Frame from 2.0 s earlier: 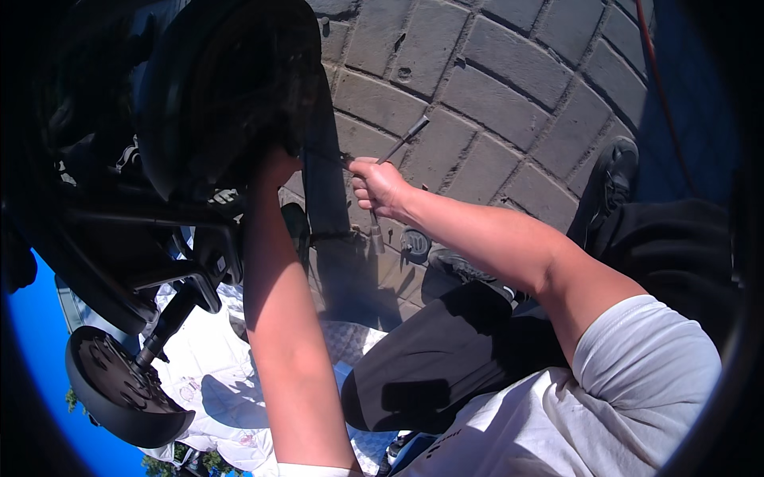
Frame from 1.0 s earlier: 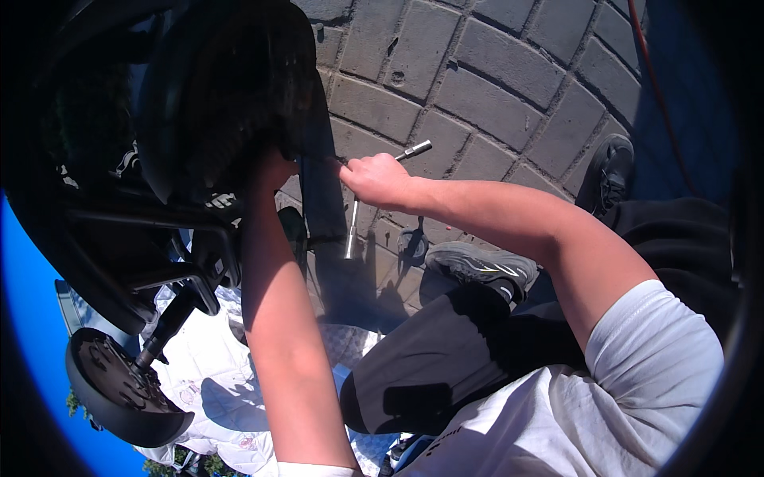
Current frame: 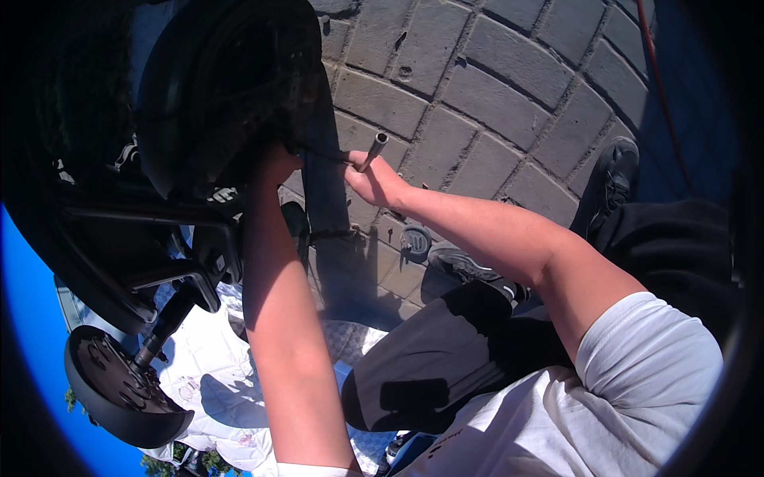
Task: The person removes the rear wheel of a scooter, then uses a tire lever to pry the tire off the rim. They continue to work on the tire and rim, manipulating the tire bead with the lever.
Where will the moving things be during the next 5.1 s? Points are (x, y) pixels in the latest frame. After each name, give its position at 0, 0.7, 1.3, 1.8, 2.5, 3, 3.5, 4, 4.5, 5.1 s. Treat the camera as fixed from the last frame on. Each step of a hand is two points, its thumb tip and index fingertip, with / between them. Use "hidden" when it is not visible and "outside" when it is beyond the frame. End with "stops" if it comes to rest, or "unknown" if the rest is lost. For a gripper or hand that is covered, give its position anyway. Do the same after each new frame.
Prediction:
Y-shaped metal socket wrench: (359, 168) (370, 168) (364, 173) (357, 172) (367, 174) (366, 173) (379, 175) (367, 167) (381, 174) (377, 162)
left hand: (296, 164)/(286, 146) (298, 163)/(282, 131) (298, 164)/(285, 136) (299, 163)/(290, 141) (304, 153)/(285, 111) (301, 150)/(284, 105) (301, 152)/(284, 119) (304, 152)/(287, 116) (301, 154)/(284, 117) (304, 150)/(287, 110)
right hand: (340, 173)/(343, 172) (348, 163)/(356, 167) (346, 159)/(351, 171) (370, 183)/(342, 176) (357, 179)/(359, 179) (366, 188)/(360, 186) (374, 184)/(373, 182) (376, 185)/(368, 184) (358, 168)/(360, 173) (385, 174)/(387, 172)

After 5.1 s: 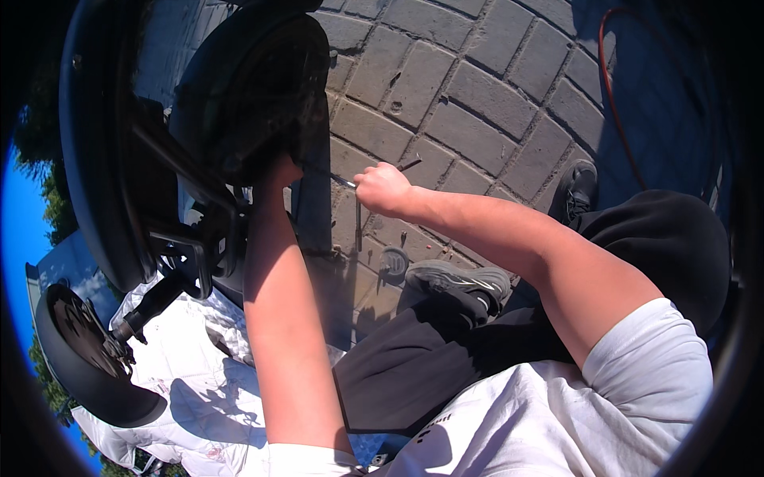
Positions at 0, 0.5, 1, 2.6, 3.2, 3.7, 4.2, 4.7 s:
Y-shaped metal socket wrench: (363, 187) (417, 157) stops
left hand: (296, 173)/(284, 135) (294, 175)/(281, 137) (298, 184)/(285, 147) (294, 169)/(289, 157) (291, 177)/(286, 168) (297, 177)/(288, 170) (296, 185)/(286, 163) (296, 189)/(285, 165)
right hand: (369, 198)/(371, 197) (414, 172)/(414, 169) (303, 157)/(303, 169) (300, 166)/(298, 172) (299, 164)/(298, 171) (311, 171)/(313, 170) (317, 176)/(314, 174) (306, 160)/(300, 163)

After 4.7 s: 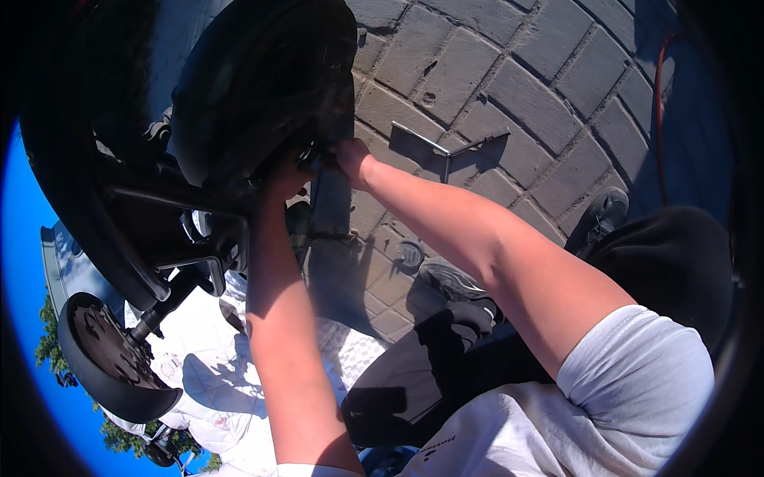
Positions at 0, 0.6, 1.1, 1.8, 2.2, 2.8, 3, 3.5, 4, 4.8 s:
Y-shaped metal socket wrench: (449, 155) (449, 155) (449, 155) (449, 155) (451, 153) (484, 118) (489, 122) stops
left hand: (316, 175)/(306, 147) (313, 170)/(304, 145) (321, 196)/(318, 197) (389, 163)/(387, 158) (353, 136)/(344, 126) (382, 163)/(386, 162) (368, 143)/(403, 144) (306, 168)/(289, 153) (314, 148)/(300, 131) (329, 177)/(316, 176)
right hand: (328, 144)/(321, 146) (342, 141)/(337, 144) (372, 174)/(374, 177) (394, 178)/(386, 163) (474, 155)/(466, 146) (456, 122)/(459, 112) (379, 164)/(379, 143) (386, 151)/(387, 154) (334, 84)/(339, 90) (332, 60)/(341, 60)

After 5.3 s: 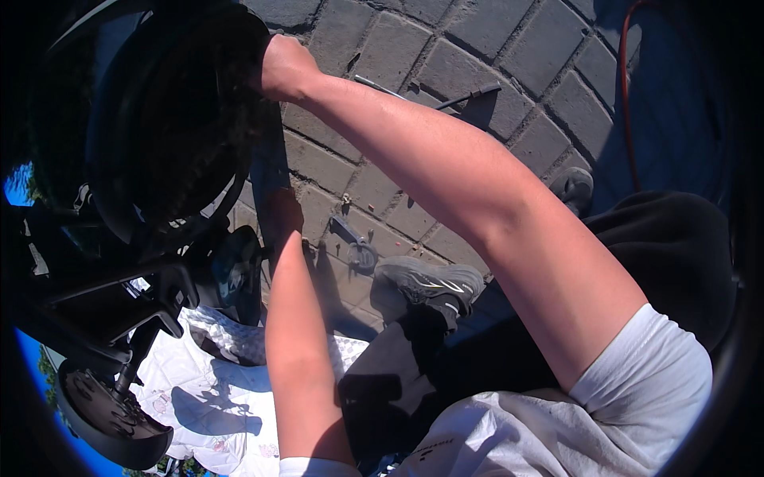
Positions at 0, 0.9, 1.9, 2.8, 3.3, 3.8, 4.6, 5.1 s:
left hand: (294, 192)/(291, 198) (331, 250)/(329, 249) (294, 303)/(282, 265) outside (661, 419)/(666, 404) (613, 447)/(617, 439) (572, 457)/(574, 453) (529, 467)/(531, 461)
right hand: (240, 71)/(257, 67) (323, 196)/(326, 194) (319, 194)/(330, 195) unknown

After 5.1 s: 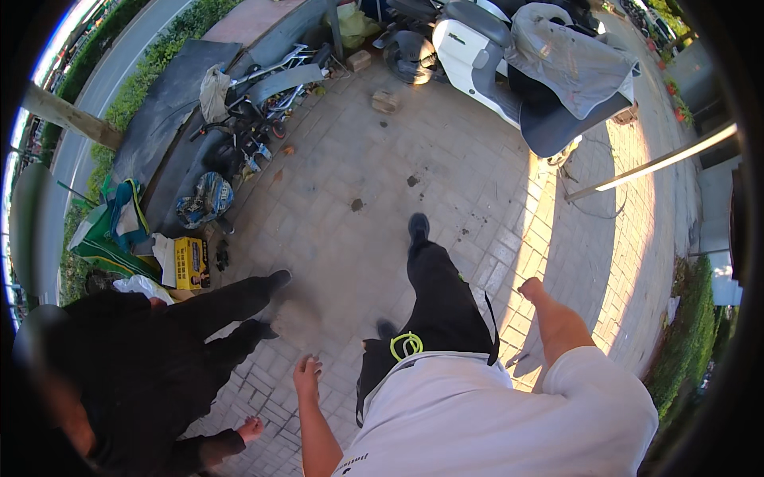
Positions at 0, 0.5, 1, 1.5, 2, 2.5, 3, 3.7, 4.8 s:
worn wooden block: (384, 101) (384, 101) (383, 104) (343, 167) (268, 376) outside outside outside outside
left hand: (311, 362)/(312, 357) (366, 308)/(369, 314) (386, 272)/(394, 276) (500, 334)/(507, 334) (426, 399)/(428, 396) outside outside outside outside
right hand: (514, 290)/(521, 289) (401, 120)/(407, 101) (385, 107)/(390, 113) (349, 156)/(350, 177) (295, 373)/(258, 352) outside outside outside outside

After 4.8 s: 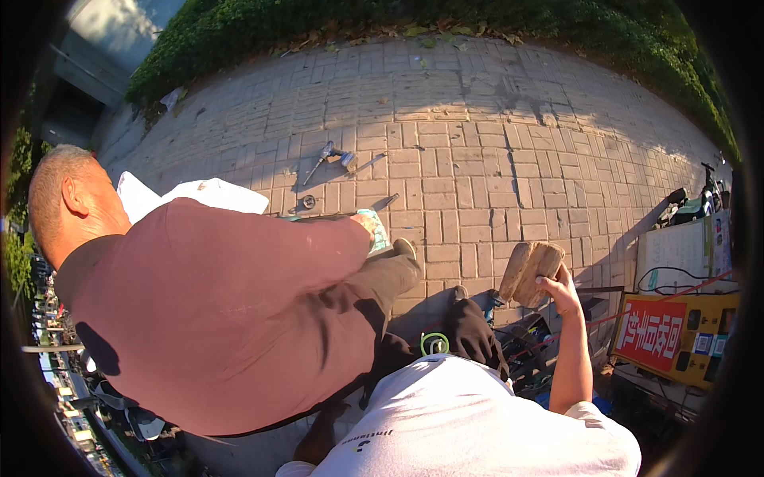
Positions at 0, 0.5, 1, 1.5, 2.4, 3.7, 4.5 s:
worn wooden block: (530, 273) (468, 183) (366, 145) (342, 172) (321, 219) hidden hidden
teal and black scooter with white quilted cover: (227, 203) (227, 203) (227, 203) (227, 203) (291, 243) (154, 205) (185, 210)
left hand: (354, 395)/(352, 399) (407, 351)/(406, 353) (412, 277)/(419, 279) (264, 253)/(256, 265) (241, 261)/(237, 281) (279, 238)/(269, 251) (279, 256)/(288, 281)
right hand: (540, 283)/(545, 259) (477, 189)/(482, 155) (370, 144)/(363, 119) (348, 169)/(334, 158) (330, 215)/(314, 210) (97, 236)/(91, 240) (141, 203)/(127, 206)

